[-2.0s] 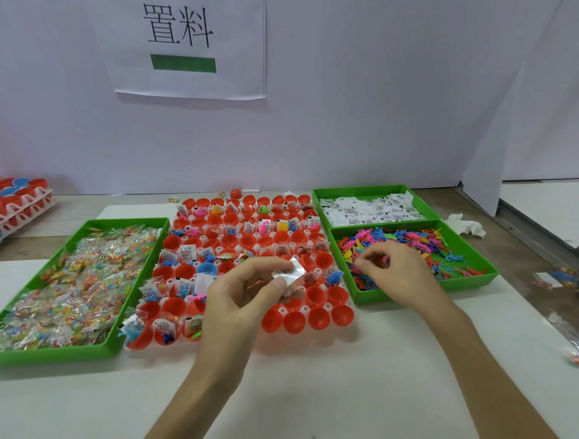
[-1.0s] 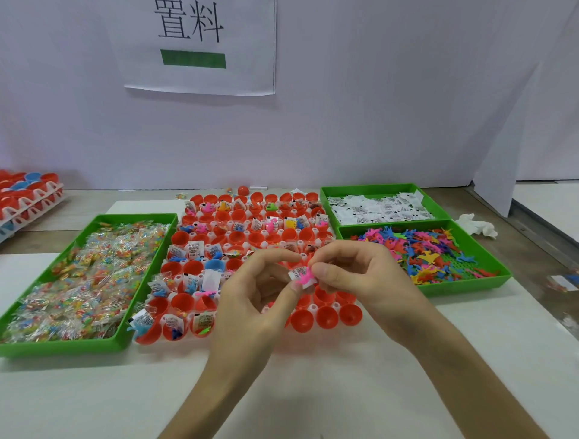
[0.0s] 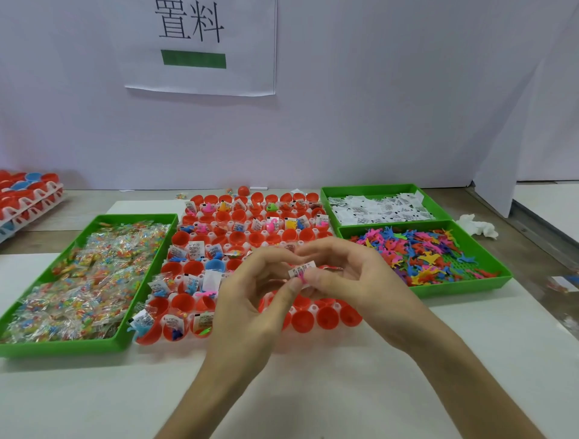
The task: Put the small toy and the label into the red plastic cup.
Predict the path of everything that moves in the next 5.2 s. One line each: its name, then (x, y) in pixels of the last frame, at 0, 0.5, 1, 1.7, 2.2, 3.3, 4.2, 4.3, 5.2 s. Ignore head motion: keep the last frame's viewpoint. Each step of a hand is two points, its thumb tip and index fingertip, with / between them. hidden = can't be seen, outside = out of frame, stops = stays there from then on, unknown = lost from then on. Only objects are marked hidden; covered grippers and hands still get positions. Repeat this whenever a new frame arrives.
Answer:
white printed label: (302, 271) (264, 265) hidden hidden hidden (226, 319) stops
small pink toy: (301, 279) (263, 253) hidden hidden (234, 325) stops
left hand: (309, 277)/(308, 263) (255, 250)/(233, 212) (114, 230)/(107, 223) (86, 236)/(77, 226) (97, 235)/(97, 225) (150, 237)/(164, 231) (121, 277)/(129, 259) (119, 279)/(126, 259) (93, 233)/(78, 227)
right hand: (305, 267)/(294, 254) (265, 260)/(264, 254) (217, 313)/(214, 308) (220, 325)/(216, 321) (228, 314)/(217, 312) (221, 310)/(214, 305) (382, 216)/(392, 210) (382, 217)/(390, 215) (401, 182)/(396, 200)

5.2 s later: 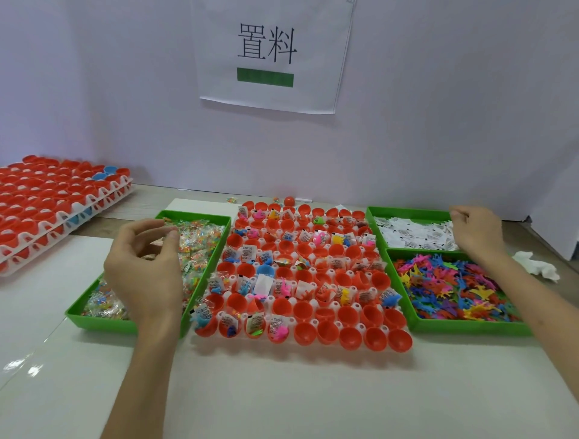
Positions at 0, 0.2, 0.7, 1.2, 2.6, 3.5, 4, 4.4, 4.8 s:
clear packet of colorful bits: hidden hidden (353, 279) (367, 297) hidden hidden hidden hidden hidden
white printed label: hidden (449, 222) (390, 276) (372, 292) (378, 309) (374, 309) (368, 302) (359, 294) (368, 297)
small purple toy: hidden hidden hidden hidden hidden (449, 282) (396, 284) (363, 296) (397, 269)
left hand: (172, 228)/(161, 221) (219, 226)/(211, 220) (345, 285)/(353, 273) (382, 300)/(373, 283) (367, 310)/(388, 294) (365, 310)/(381, 295) (361, 302)/(375, 285) (364, 299)/(372, 278) (352, 299)/(375, 279)
right hand: (456, 210)/(448, 228) (431, 215)/(435, 202) (397, 279)/(399, 263) (369, 295)/(379, 283) (454, 275)/(451, 265) (445, 273)/(451, 280) (404, 282)/(397, 267) (366, 292)/(372, 285) (402, 271)/(409, 264)

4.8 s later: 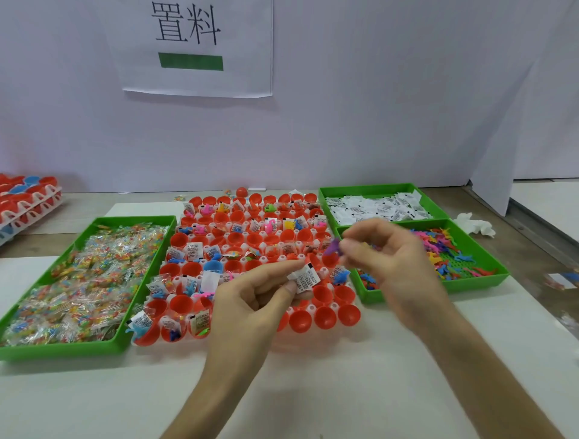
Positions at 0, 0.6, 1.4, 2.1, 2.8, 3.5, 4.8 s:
clear packet of colorful bits: hidden hidden hidden hidden hidden (248, 284) (255, 322)
white printed label: (305, 278) (305, 281) (305, 283) (301, 282) (293, 279) (249, 282) hidden
small blue toy: hidden hidden hidden (339, 263) (300, 279) (259, 281) (259, 319)
left hand: (292, 283)/(308, 259) (293, 285)/(306, 264) (293, 286)/(308, 266) (290, 285)/(305, 267) (296, 281)/(304, 263) (243, 259)/(239, 241) (108, 266)/(116, 263)
right hand: (339, 247)/(342, 239) (364, 274)/(368, 269) (375, 251)/(370, 249) (337, 256)/(332, 244) (302, 278)/(308, 272) (263, 273)/(259, 271) (327, 214)/(322, 214)

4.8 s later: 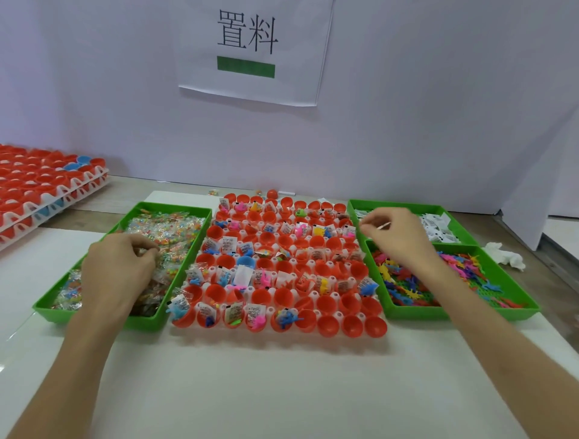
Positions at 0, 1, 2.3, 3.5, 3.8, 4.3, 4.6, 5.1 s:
white printed label: hidden (383, 217) (339, 271) (337, 282) (337, 283) (335, 282) (328, 275) (326, 271)
small red-orange toy: hidden hidden hidden hidden (410, 268) (427, 240) (371, 258) (333, 269)
left hand: (151, 248)/(158, 246) (246, 238)/(251, 233) (335, 262)/(345, 257) (333, 282)/(344, 267) (334, 286)/(339, 272) (335, 285)/(336, 271) (328, 278)/(327, 264) (335, 276)/(326, 264)
right hand: (361, 225)/(356, 226) (389, 212)/(390, 205) (346, 276)/(346, 255) (414, 270)/(407, 259) (416, 270)/(408, 265) (428, 237)/(426, 232) (378, 250)/(379, 251) (344, 273)/(342, 275)

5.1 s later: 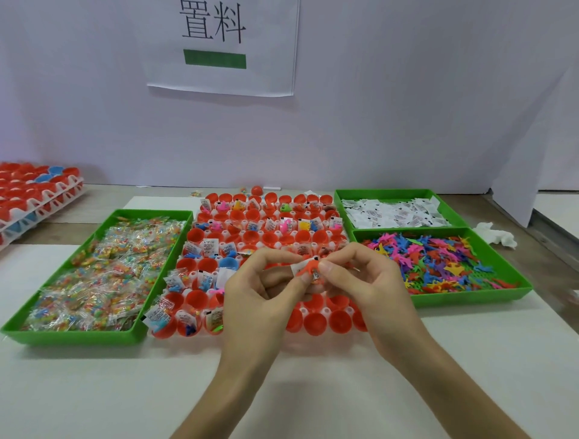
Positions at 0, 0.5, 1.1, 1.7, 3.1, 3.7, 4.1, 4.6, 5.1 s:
clear packet of colorful bits: hidden hidden (313, 264) (305, 280) hidden (294, 319) stops
white printed label: (305, 268) (309, 271) (312, 268) (302, 286) hidden hidden hidden hidden hidden
small red-orange toy: (310, 266) (313, 271) (312, 270) (303, 286) hidden (292, 321) stops
left hand: (314, 272)/(304, 260) (318, 279)/(316, 259) (309, 272)/(309, 263) (304, 314)/(306, 273) (305, 322)/(308, 287) (278, 271)/(284, 258) (174, 230)/(174, 226) (161, 236)/(163, 237) (150, 228)/(152, 242)
right hand: (323, 269)/(323, 270) (321, 269)/(321, 265) (312, 273)/(316, 262) (309, 287)/(310, 285) (292, 308)/(283, 294) (347, 252)/(338, 251) (391, 214)/(385, 212) (390, 223)/(388, 227) (393, 196)/(392, 198)

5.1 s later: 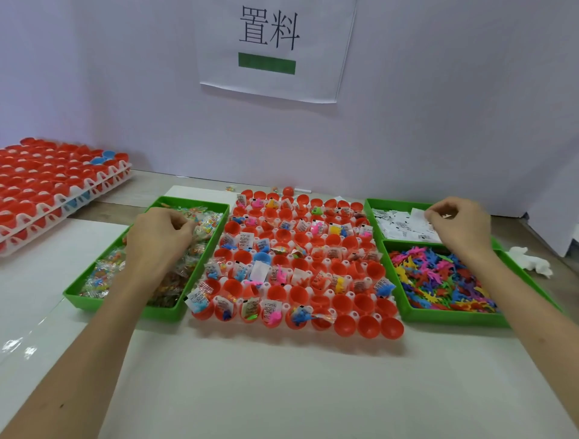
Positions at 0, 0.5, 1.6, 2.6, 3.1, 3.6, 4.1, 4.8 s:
white printed label: (420, 217) (394, 262) (398, 271) (391, 273) (370, 283) (372, 287) (413, 348) (362, 293)
clear packet of colorful bits: hidden hidden hidden (363, 286) (357, 283) (376, 283) (415, 351) (359, 296)
left hand: (193, 216)/(194, 230) (187, 220)/(188, 229) (180, 228)/(174, 205) (354, 295)/(368, 282) (375, 295)/(384, 280) (370, 285)/(383, 288) (411, 349)/(426, 339) (366, 295)/(372, 296)
right hand: (428, 210)/(426, 213) (403, 255)/(399, 255) (398, 269)/(401, 263) (389, 276)/(398, 263) (369, 282)/(382, 276) (445, 268)/(440, 265) (423, 294)/(427, 294) (383, 307)/(384, 300)

